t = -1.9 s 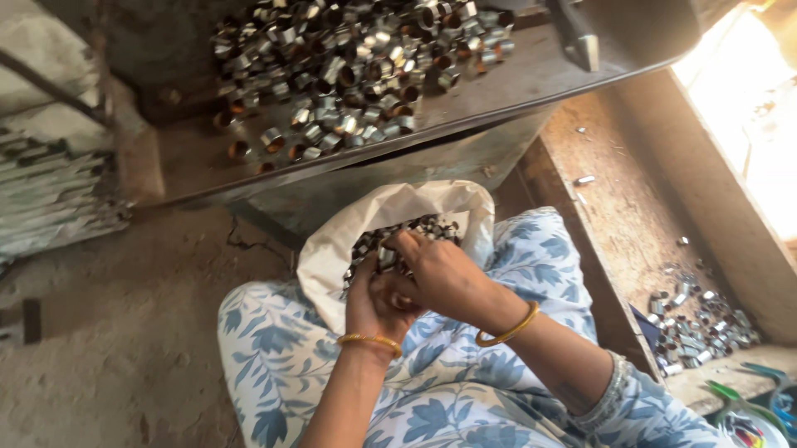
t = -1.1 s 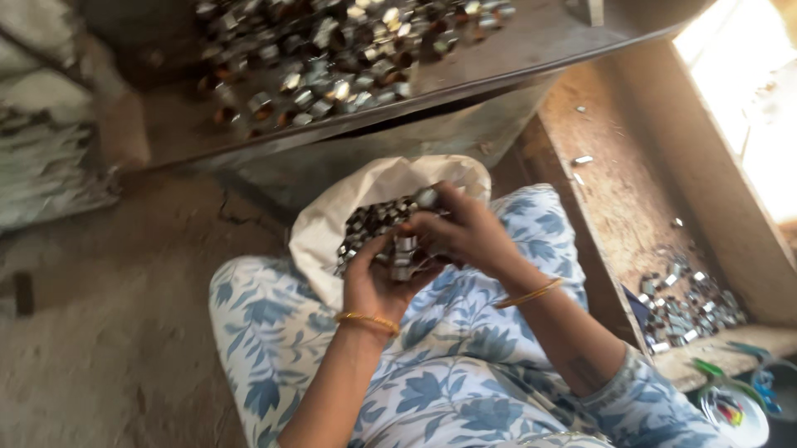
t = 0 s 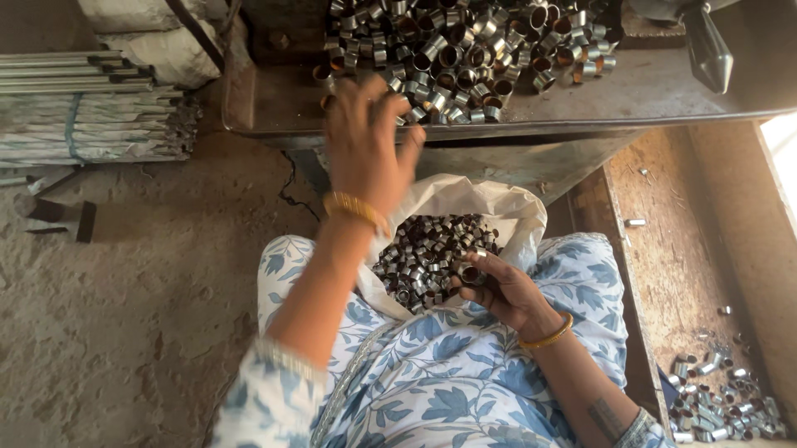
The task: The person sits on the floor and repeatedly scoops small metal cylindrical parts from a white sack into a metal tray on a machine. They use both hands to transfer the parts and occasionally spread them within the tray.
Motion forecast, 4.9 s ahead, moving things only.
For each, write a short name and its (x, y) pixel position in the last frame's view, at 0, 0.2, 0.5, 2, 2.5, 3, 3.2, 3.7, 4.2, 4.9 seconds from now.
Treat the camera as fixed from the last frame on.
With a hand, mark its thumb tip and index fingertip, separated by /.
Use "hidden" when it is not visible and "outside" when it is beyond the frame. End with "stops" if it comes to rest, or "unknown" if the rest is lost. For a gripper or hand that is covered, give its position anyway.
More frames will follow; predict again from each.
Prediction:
handful of metal bushings: (472, 273) (472, 266) (465, 256) (461, 258) hidden hidden hidden hidden hidden hidden
handful of metal bushings: hidden (345, 82) (358, 82) (436, 251) (416, 240) hidden hidden hidden hidden hidden
handful of metal bushings: hidden hidden hidden hidden hidden (403, 98) (409, 91) (395, 78) (452, 216) hidden
handful of metal bushings: hidden hidden hidden hidden hidden (518, 105) (501, 103) (520, 86) (483, 178) (514, 242)
left hand: (420, 130)/(401, 108) (406, 117)/(365, 84) (403, 111)/(387, 96) (429, 232)/(445, 233) (429, 251)/(429, 231) (437, 129)/(406, 104) (405, 125)/(420, 105) (382, 64)/(393, 57) (455, 189)/(462, 183) (383, 69)/(356, 23)
right hand: (477, 255)/(464, 259) (483, 250)/(468, 256) (478, 254)/(464, 250) (455, 268)/(455, 250) (505, 251)/(497, 251) (500, 109)/(499, 91) (476, 127)/(498, 91) (522, 67)/(522, 55) (472, 181)/(469, 168) (518, 213)/(502, 220)

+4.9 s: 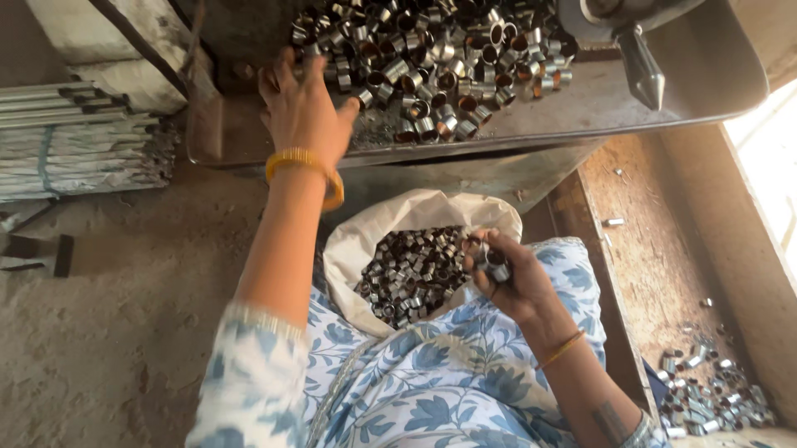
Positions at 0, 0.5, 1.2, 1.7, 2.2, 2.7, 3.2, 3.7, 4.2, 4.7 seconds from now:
handful of metal bushings: (491, 261) (489, 287) (489, 291) (511, 289) (518, 293) (497, 282) (473, 281) (473, 241) hidden hidden
handful of metal bushings: (311, 68) (358, 90) (421, 266) hidden hidden hidden hidden hidden hidden hidden
handful of metal bushings: hidden hidden hidden (405, 108) (398, 102) (435, 206) (431, 257) (411, 261) (418, 282) (396, 289)
left hand: (352, 100)/(323, 58) (373, 115)/(366, 90) (431, 273)/(430, 243) (435, 134)/(411, 101) (412, 126)/(403, 91) (431, 195)/(439, 166) (441, 268)/(449, 242) (400, 258)/(413, 235) (410, 260)/(421, 252) (388, 263)/(407, 262)
right hand: (493, 233)/(478, 239) (489, 259)/(475, 266) (478, 269)/(461, 254) (503, 259)/(489, 260) (507, 265)/(495, 268) (506, 240)/(469, 240) (489, 252)/(459, 255) (472, 241)/(455, 237) (471, 158)/(485, 122) (479, 110)/(490, 100)

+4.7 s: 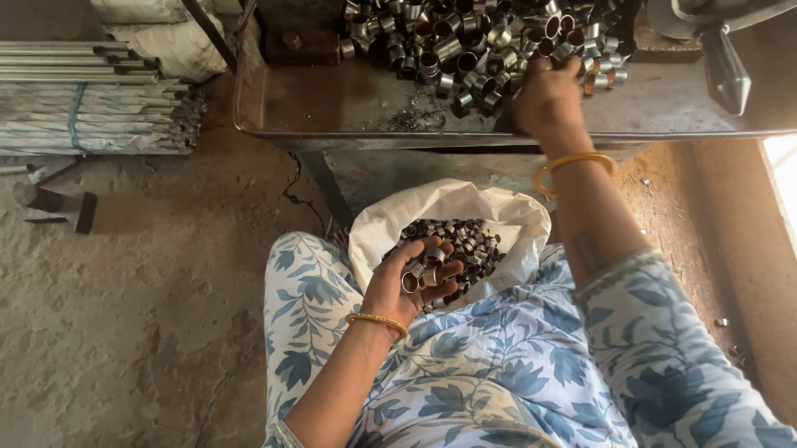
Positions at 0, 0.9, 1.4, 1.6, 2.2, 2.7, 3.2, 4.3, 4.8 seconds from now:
handful of metal bushings: (422, 270) (455, 261) hidden hidden hidden hidden hidden hidden hidden
handful of metal bushings: (529, 93) (504, 244) (554, 235) (549, 251) (532, 268) (530, 269) (528, 274) outside hidden
handful of metal bushings: hidden hidden (453, 87) (456, 77) (472, 53) (438, 86) (475, 175) (418, 274) (412, 281)
left hand: (417, 243)/(434, 244) (452, 249)/(461, 249) (470, 158)/(468, 153) (498, 109)/(476, 59) (482, 61)/(469, 34) (400, 62)/(428, 65) (458, 184)/(471, 148) (419, 278)/(421, 262) (413, 287)/(416, 274)
right hand: (518, 94)/(530, 85) (503, 234)/(486, 221) (567, 207)/(554, 211) (555, 223)/(546, 227) (530, 239)/(523, 243) (532, 239)/(515, 239) (529, 245)/(515, 245) outside unknown

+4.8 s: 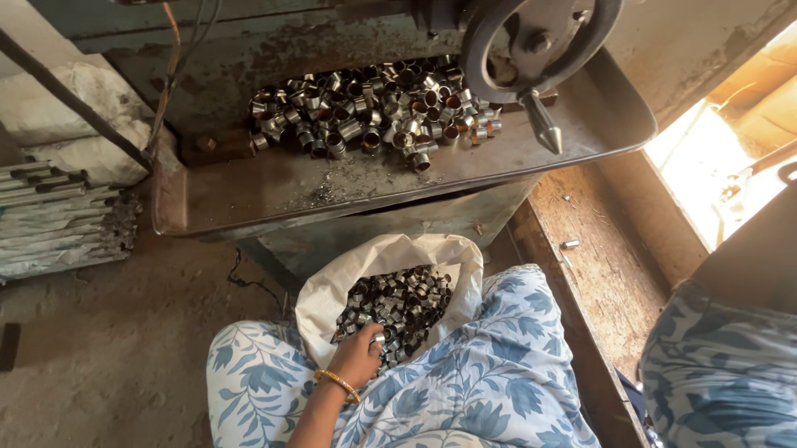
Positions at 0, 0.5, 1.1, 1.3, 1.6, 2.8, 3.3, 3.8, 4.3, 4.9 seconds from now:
handful of metal bushings: (377, 339) (387, 325) (336, 144) hidden hidden hidden hidden hidden hidden hidden
handful of metal bushings: hidden hidden hidden hidden (340, 117) (396, 251) (410, 320) (393, 315) hidden hidden
handful of metal bushings: hidden hidden hidden (473, 112) (472, 113) (472, 238) (455, 298) (473, 316) (429, 325) (422, 332)
left hand: (380, 344)/(381, 330) (391, 330)/(394, 317) (345, 159)/(336, 128) (369, 155)/(343, 130) (380, 124)/(332, 93) (385, 265)/(390, 215) (395, 312)/(412, 282) (409, 310)/(405, 294) (402, 305)/(431, 306) (402, 310)/(420, 305)

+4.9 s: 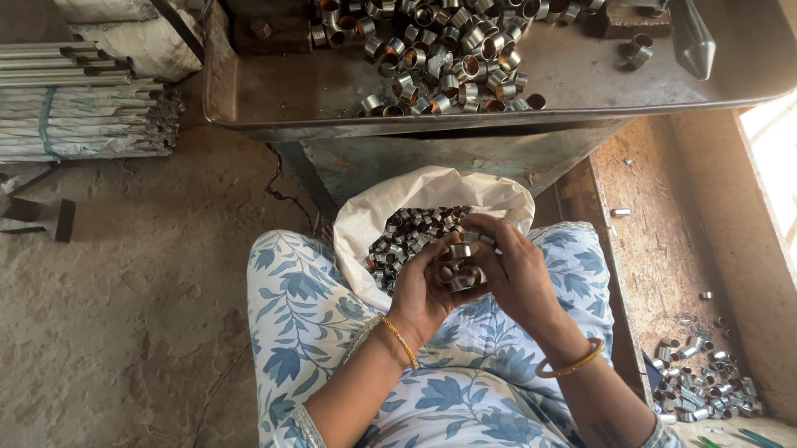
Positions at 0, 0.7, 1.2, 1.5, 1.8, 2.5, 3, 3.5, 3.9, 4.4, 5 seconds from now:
handful of metal bushings: (460, 264) (456, 253) (428, 289) (429, 285) (426, 287) (439, 277) (433, 288) (437, 285) (433, 267) hidden hidden
handful of metal bushings: hidden hidden hidden (510, 64) (498, 90) (480, 224) (473, 262) (453, 262) (469, 245) hidden hidden
left hand: (441, 241)/(460, 239) (427, 233)/(446, 239) (431, 265)/(440, 273) (433, 260)/(440, 268) (430, 260)/(438, 268) (425, 248)/(454, 252) (432, 259)/(450, 255) (434, 256)/(450, 262) (434, 248)/(436, 239) (433, 106)/(388, 72) (398, 121)/(378, 87)
right hand: (476, 247)/(472, 219) (463, 251)/(458, 219) (586, 52)/(615, 19) (489, 79)/(511, 76) (481, 110)/(493, 83) (489, 215)/(474, 211) (479, 240)/(456, 241) (456, 255)/(447, 244) (464, 237)/(448, 209) (481, 97)/(514, 55) (475, 101)/(495, 85)

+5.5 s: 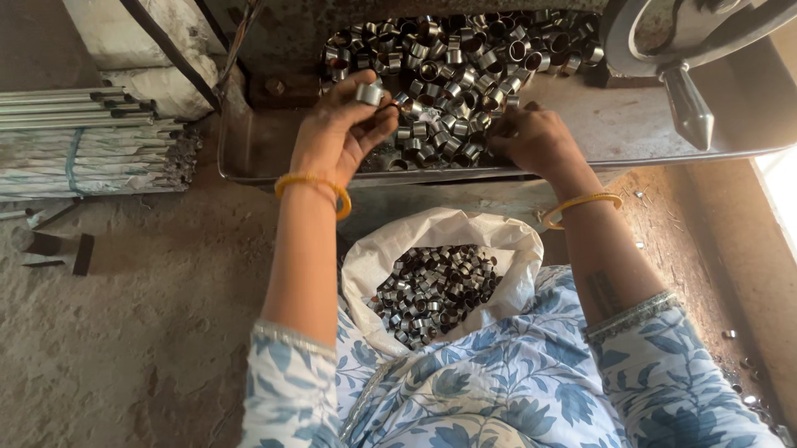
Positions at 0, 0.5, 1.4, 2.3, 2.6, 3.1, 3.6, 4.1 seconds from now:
handful of metal bushings: (371, 97) (435, 240) hidden hidden hidden hidden hidden hidden
handful of metal bushings: (504, 131) (486, 235) (505, 211) hidden hidden hidden hidden hidden
handful of metal bushings: hidden hidden (401, 137) (385, 129) (417, 223) (432, 274) hidden hidden
handful of metal bushings: hidden hidden hidden (490, 129) (465, 152) (492, 208) (528, 186) (505, 115)
left hand: (374, 109)/(373, 82) (432, 243)/(439, 216) (440, 171)/(400, 122) (363, 121)/(383, 111) (394, 205)/(426, 194) (428, 252)/(438, 248) (442, 252)/(435, 253) (443, 158)/(428, 139)
right hand: (490, 140)/(498, 129) (509, 195)/(479, 220) (476, 190)/(470, 174) (478, 118)/(477, 110) (454, 154)/(451, 136) (505, 188)/(483, 184) (528, 157)/(513, 150) (483, 132)/(487, 102)

